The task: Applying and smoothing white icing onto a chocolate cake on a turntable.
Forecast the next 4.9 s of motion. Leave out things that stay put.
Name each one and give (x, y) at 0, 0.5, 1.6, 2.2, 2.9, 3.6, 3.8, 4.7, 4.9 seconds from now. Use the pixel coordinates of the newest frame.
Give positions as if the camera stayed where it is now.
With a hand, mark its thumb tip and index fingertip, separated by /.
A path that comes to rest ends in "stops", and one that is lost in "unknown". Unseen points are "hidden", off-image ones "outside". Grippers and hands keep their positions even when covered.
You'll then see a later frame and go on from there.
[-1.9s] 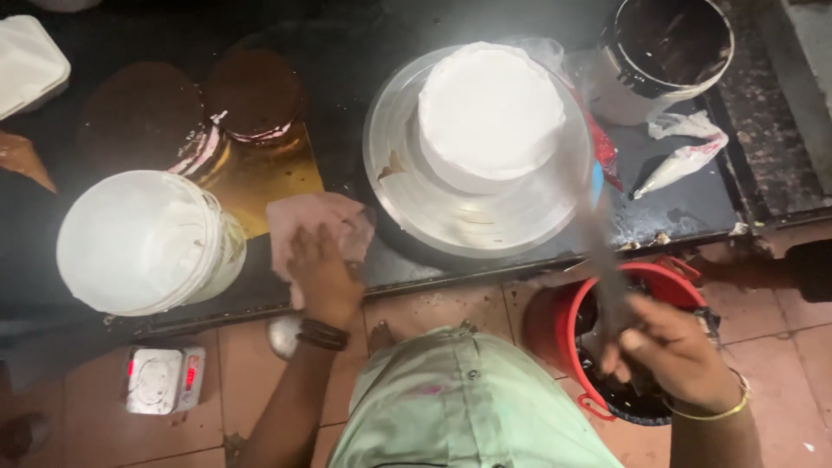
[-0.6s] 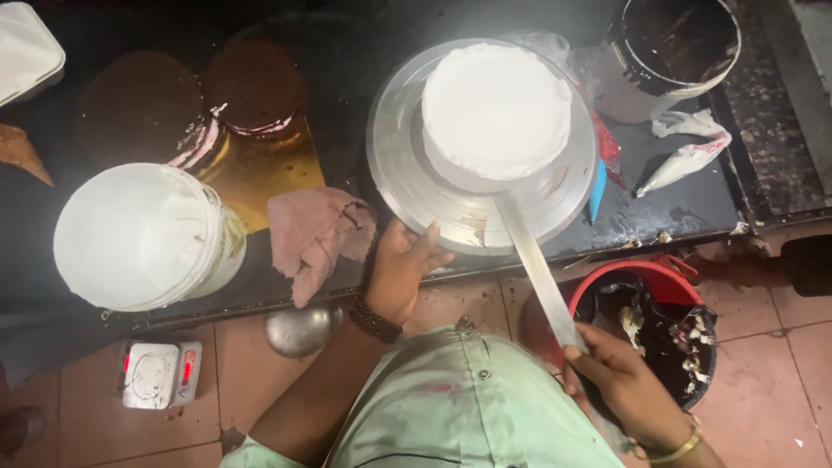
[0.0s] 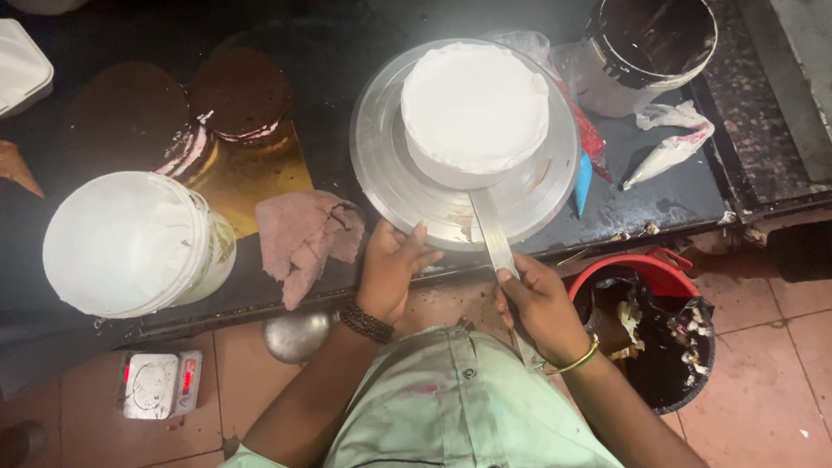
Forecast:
long metal icing spatula: (504, 266) (508, 268) (524, 282) (446, 287) (351, 278) (647, 238) (663, 232) (641, 246) (644, 244)
pink cloth: (307, 239) (307, 239) (307, 239) (299, 228) (325, 265) (341, 218) stops
left hand: (422, 227)/(419, 217) (418, 227)/(414, 215) (417, 226)/(414, 217) (315, 241)/(290, 214) (299, 270)/(297, 248) (436, 268)/(426, 242) (457, 243)/(469, 226) (354, 171)/(366, 158) (352, 160)/(364, 145)
right hand: (497, 271)/(484, 273) (505, 272)/(496, 283) (525, 291)/(509, 295) (499, 350)/(484, 299) (396, 318)/(372, 267) (612, 306)/(602, 283) (646, 278)/(631, 257) (636, 265)/(620, 248) (637, 262)/(622, 241)

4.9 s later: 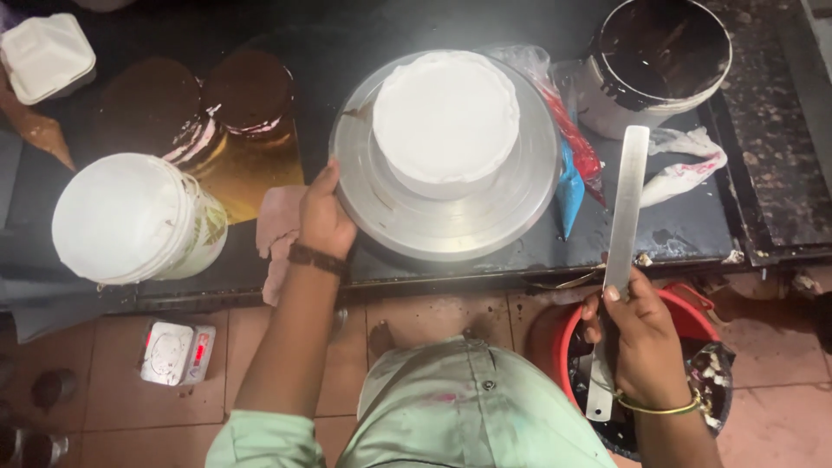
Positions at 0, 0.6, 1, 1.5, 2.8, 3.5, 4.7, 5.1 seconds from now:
long metal icing spatula: (618, 273) (611, 272) (603, 270) (610, 263) (609, 263) (607, 266) (468, 308) (255, 237)
pink cloth: (281, 231) (281, 231) (281, 231) (281, 231) (281, 231) (281, 231) (244, 230) (287, 242)
round metal cake turntable: (446, 156) (463, 147) (447, 146) (449, 143) (446, 139) (445, 135) (424, 162) (424, 162)
white iced cake: (446, 124) (467, 114) (456, 119) (464, 116) (465, 116) (464, 113) (433, 134) (433, 134)
left hand: (334, 163)/(350, 149) (548, 313)/(563, 289) (558, 281)/(568, 214) (560, 278)/(569, 204) (559, 275)/(567, 203) (559, 278)/(565, 208) (332, 239)/(303, 219) (319, 251)/(326, 246)
right hand: (607, 291)/(597, 268) (608, 294)/(603, 248) (600, 292)/(597, 234) (605, 289)/(609, 233) (605, 286)/(607, 230) (604, 286)/(609, 231) (487, 339)/(459, 298) (314, 275)/(291, 243)

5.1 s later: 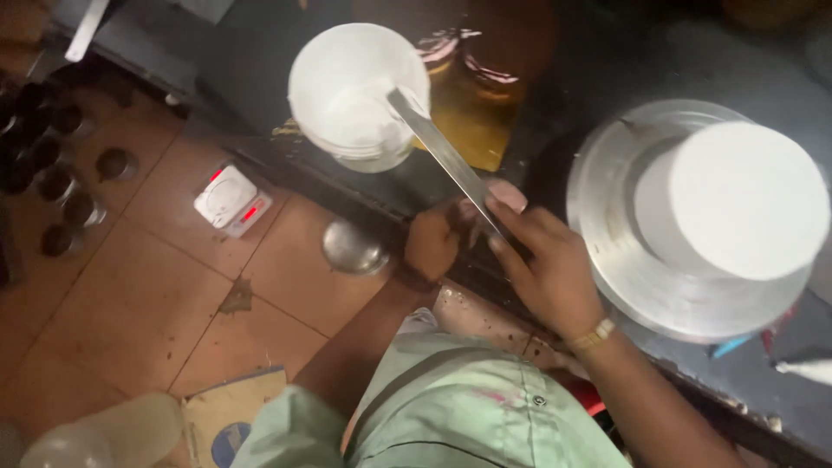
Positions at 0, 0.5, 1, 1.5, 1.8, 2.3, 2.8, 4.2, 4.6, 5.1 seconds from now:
long metal icing spatula: (462, 173) (469, 253) (514, 289) (764, 397) (784, 409) (780, 425) (783, 425) (786, 362) (783, 356) (776, 341)
pink cloth: (497, 202) (384, 279) (476, 207) (469, 196) (476, 187) stops
round metal cake turntable: (689, 221) (689, 221) (689, 221) (689, 221) (691, 208) (686, 205) (682, 206) (709, 200) (706, 196) (700, 197)
white iced cake: (734, 202) (734, 202) (734, 202) (734, 202) (734, 192) (728, 189) (720, 187) (749, 193) (747, 188) (741, 187)
left hand: (465, 211)/(469, 210) (423, 227)/(420, 218) (487, 251)/(487, 214) (505, 255)/(520, 237) (583, 274)/(591, 273) (568, 153)/(584, 156) (627, 436)/(636, 448) (746, 407)/(769, 353) (745, 401)/(762, 345) (735, 390)/(748, 331)
right hand: (495, 247)/(494, 202) (494, 290)/(481, 253) (539, 325)/(525, 272) (727, 445)/(733, 395) (770, 436)/(774, 391) (767, 439)/(768, 398) (772, 447)/(773, 409) (796, 449)/(806, 384) (792, 438)/(803, 374) (781, 419)/(795, 356)

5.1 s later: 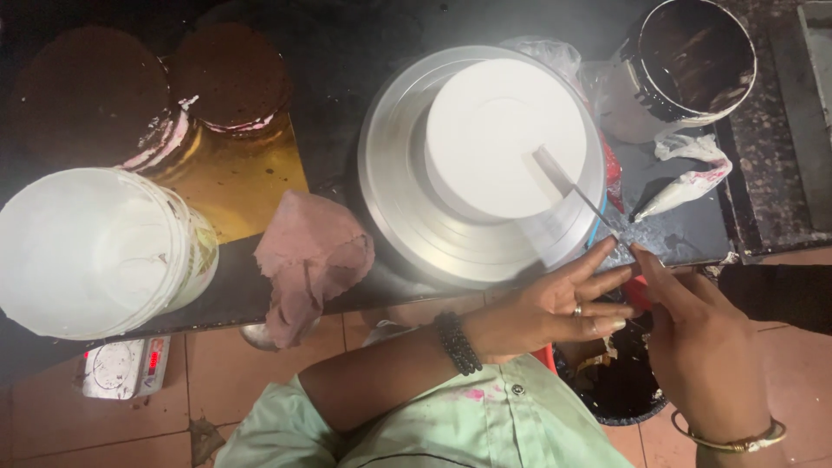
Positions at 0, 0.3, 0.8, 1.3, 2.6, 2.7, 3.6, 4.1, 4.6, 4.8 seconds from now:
long metal icing spatula: (623, 241) (607, 232) (596, 226) (595, 224) (589, 223) (589, 223) (578, 326) (563, 329) (315, 273) (222, 277)
pink cloth: (311, 259) (311, 259) (311, 259) (311, 259) (311, 259) (311, 259) (311, 259) (328, 239) (301, 382) (295, 406)
left hand: (605, 320)/(603, 239) (596, 316)/(591, 233) (587, 311)/(581, 226) (585, 308)/(578, 223) (578, 306)/(575, 222) (577, 308)/(574, 222) (476, 281)/(477, 286) (340, 237)/(322, 215) (282, 350)/(262, 329) (299, 374)/(280, 348)
right hand: (662, 307)/(641, 248) (651, 300)/(625, 241) (637, 290)/(613, 233) (633, 288)/(608, 230) (627, 284)/(600, 227) (625, 285)/(601, 226) (606, 359)/(582, 352) (597, 369)/(565, 331) (378, 319)/(343, 273) (282, 298)/(233, 279)

